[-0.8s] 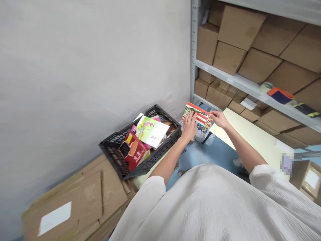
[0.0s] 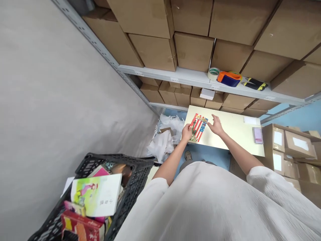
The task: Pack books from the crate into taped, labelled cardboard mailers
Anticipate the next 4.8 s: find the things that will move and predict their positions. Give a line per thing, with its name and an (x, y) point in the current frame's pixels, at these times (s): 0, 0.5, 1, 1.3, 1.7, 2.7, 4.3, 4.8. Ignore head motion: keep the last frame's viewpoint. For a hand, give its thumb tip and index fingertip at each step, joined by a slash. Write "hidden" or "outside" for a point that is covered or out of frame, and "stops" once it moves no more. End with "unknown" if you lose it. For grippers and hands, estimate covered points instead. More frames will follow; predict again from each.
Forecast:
left hand: (191, 126)/(192, 126) (192, 125)/(193, 125) (193, 128)/(194, 126) (194, 129)/(192, 126) (196, 120)/(197, 122) (192, 129)/(193, 126) (190, 128)/(190, 124) (187, 136)/(192, 131)
right hand: (207, 122)/(210, 114) (202, 130)/(204, 129) (203, 130)/(202, 129) (203, 130)/(204, 127) (197, 126)/(198, 123) (201, 131)/(202, 128) (198, 130)/(198, 128) (197, 136)/(196, 131)

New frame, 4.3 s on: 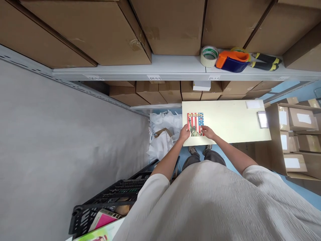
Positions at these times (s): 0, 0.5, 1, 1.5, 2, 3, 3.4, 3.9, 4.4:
American flag cover book: (196, 124) (194, 121) (193, 116) (190, 112) (190, 112) (187, 110) stops
black and yellow utility knife: (264, 66) (264, 66) (264, 66) (264, 66) (264, 66) (264, 66) (264, 66) (260, 66) (265, 100)
left hand: (192, 129)/(190, 124) (190, 139)/(193, 131) (190, 134)/(191, 124) (188, 131)/(190, 121) (189, 129)/(191, 120) (217, 131)/(217, 125) (220, 128)/(219, 123) (218, 130)/(218, 126) (220, 132)/(221, 128)
right hand: (201, 130)/(200, 126) (201, 136)/(198, 130) (201, 135)/(198, 127) (199, 131)/(196, 122) (201, 129)/(200, 122) (261, 102)/(256, 96) (267, 70)/(264, 66) (261, 69)/(259, 67) (261, 105)/(263, 104)

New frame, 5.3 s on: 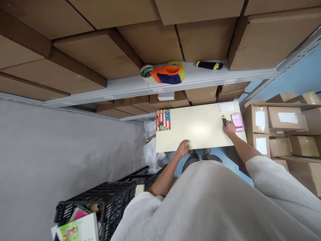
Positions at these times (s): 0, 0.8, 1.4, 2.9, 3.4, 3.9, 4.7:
orange and blue tape dispenser: (168, 74) (168, 74) (172, 79) (185, 91) (181, 95) (189, 101) (202, 118)
tape roll with green core: (147, 72) (147, 72) (152, 74) (168, 82) (161, 84) (149, 77) (149, 75)
left hand: (188, 145)/(190, 141) (180, 140)/(183, 136) (176, 139)/(179, 135) (168, 90)/(170, 89) (162, 94)/(165, 92) (151, 84)/(153, 82) (166, 119)/(165, 111)
right hand: (224, 125)/(226, 124) (177, 85)/(176, 74) (177, 87)/(177, 80) (192, 102)/(190, 94) (187, 106)/(187, 98) (194, 110)/(194, 103) (204, 125)/(205, 121)

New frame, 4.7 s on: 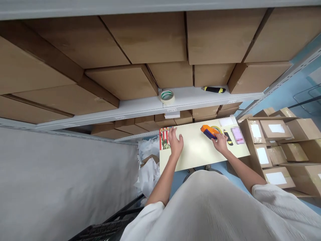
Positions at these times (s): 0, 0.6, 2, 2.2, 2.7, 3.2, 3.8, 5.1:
orange and blue tape dispenser: (211, 132) (219, 135) stops
white foam wrap sheet: hidden hidden hidden hidden (133, 182) (140, 179) (142, 177) (141, 169)
left hand: (180, 135)/(178, 128) (196, 154)/(198, 150) (150, 204)/(146, 197) (144, 205)/(141, 198) (144, 189)/(141, 186) (144, 183)/(140, 183) (148, 183)/(145, 183) (158, 174)/(157, 163)
right hand: (213, 138)/(212, 135) (218, 141)/(218, 139) (161, 177)/(160, 175) (153, 176)/(152, 175) (147, 168)/(146, 169) (145, 174)/(145, 175) (148, 172)/(148, 172) (157, 152)/(160, 139)

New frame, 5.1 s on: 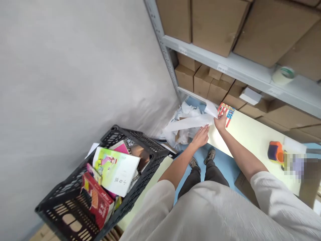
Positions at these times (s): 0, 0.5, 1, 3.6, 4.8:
American flag cover book: (227, 114) (227, 114) (227, 114) (224, 114) (242, 131)
white foam wrap sheet: (196, 120) (225, 124) (230, 132) (222, 134) (222, 134)
left hand: (207, 136)/(211, 126) (224, 143)/(229, 139) (228, 139)/(230, 134) (217, 135)/(219, 127) (228, 129)/(230, 128)
right hand: (215, 118)/(222, 110) (246, 135)/(253, 132) (243, 141)/(243, 135) (227, 118)/(227, 118) (250, 136)/(247, 135)

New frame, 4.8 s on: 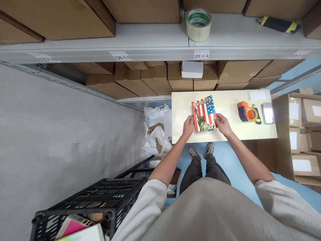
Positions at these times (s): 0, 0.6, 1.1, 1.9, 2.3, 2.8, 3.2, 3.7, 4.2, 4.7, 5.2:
American flag cover book: (204, 114) (209, 121) (206, 120) (205, 120) (206, 121) (206, 121) (206, 121) (206, 121) (206, 121) (207, 119) (218, 115)
white foam wrap sheet: (193, 122) (193, 122) (193, 122) (193, 122) (193, 122) (194, 121) (195, 122) (194, 122) (194, 122) (194, 121) (204, 118)
left hand: (193, 118)/(195, 114) (200, 123)/(201, 120) (201, 127)/(198, 118) (203, 135)/(201, 121) (203, 136)/(201, 122) (204, 134)/(202, 122) (204, 134)/(202, 122) (201, 130)/(202, 121) (203, 131)/(207, 125) (204, 131)/(208, 124) (222, 123)/(221, 118)
right hand: (212, 117)/(211, 116) (216, 126)/(216, 120) (215, 125)/(213, 119) (214, 125)/(213, 120) (217, 125)/(217, 120) (223, 123)/(224, 121) (219, 122)/(220, 118) (208, 125)/(206, 120) (214, 123)/(214, 118) (215, 120)/(218, 115) (224, 114)/(226, 111)

